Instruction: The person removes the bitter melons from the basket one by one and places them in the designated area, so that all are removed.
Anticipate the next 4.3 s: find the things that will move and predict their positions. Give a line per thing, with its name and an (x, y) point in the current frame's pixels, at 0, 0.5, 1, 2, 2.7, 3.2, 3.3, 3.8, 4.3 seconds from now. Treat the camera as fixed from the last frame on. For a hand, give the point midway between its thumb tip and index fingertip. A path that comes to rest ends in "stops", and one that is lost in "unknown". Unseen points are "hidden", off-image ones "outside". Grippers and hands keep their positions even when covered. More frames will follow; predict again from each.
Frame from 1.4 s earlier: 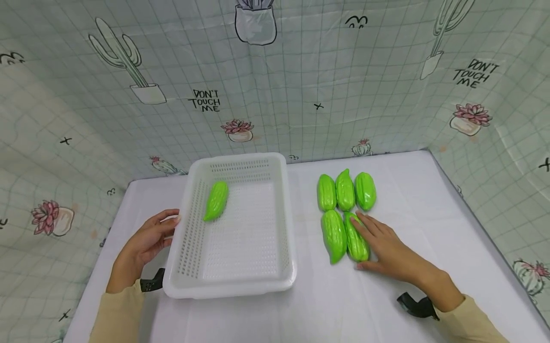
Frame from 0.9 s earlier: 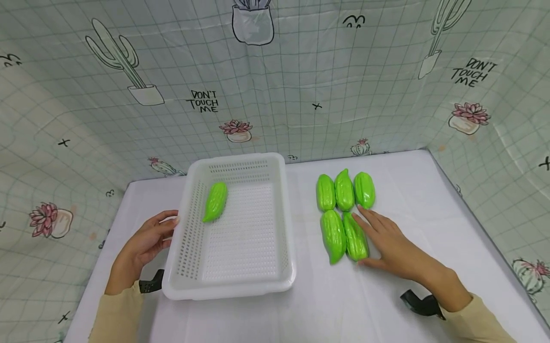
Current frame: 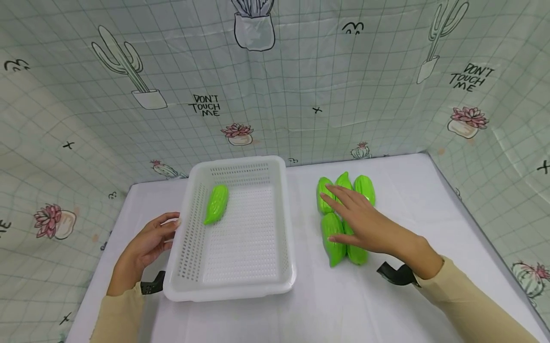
right hand: (326, 216) (296, 204) (266, 199) (232, 197) (221, 202) (220, 203) (219, 204) (215, 207) (220, 209)

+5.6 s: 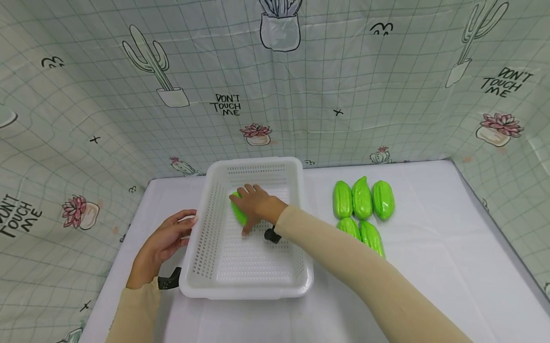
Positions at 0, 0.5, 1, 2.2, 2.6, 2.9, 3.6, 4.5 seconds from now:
green bitter melon: (240, 209) (241, 211) (240, 211) (263, 214) (273, 214) (282, 214) (306, 218) (357, 222)
right hand: (239, 214) (241, 215) (240, 214) (262, 221) (272, 223) (279, 224) (304, 226) (350, 227)

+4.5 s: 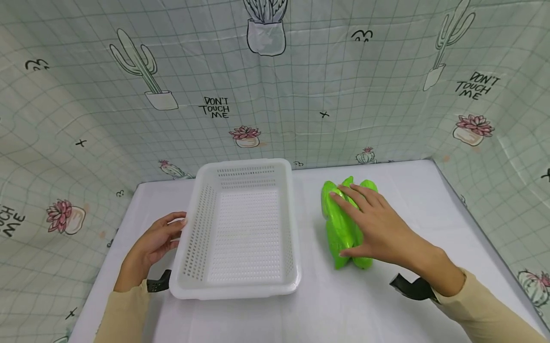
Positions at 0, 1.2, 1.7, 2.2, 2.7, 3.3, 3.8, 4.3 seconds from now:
green bitter melon: (343, 219) (381, 228) (383, 236) (382, 241) stops
right hand: (337, 225) (377, 232) (380, 239) (378, 245) stops

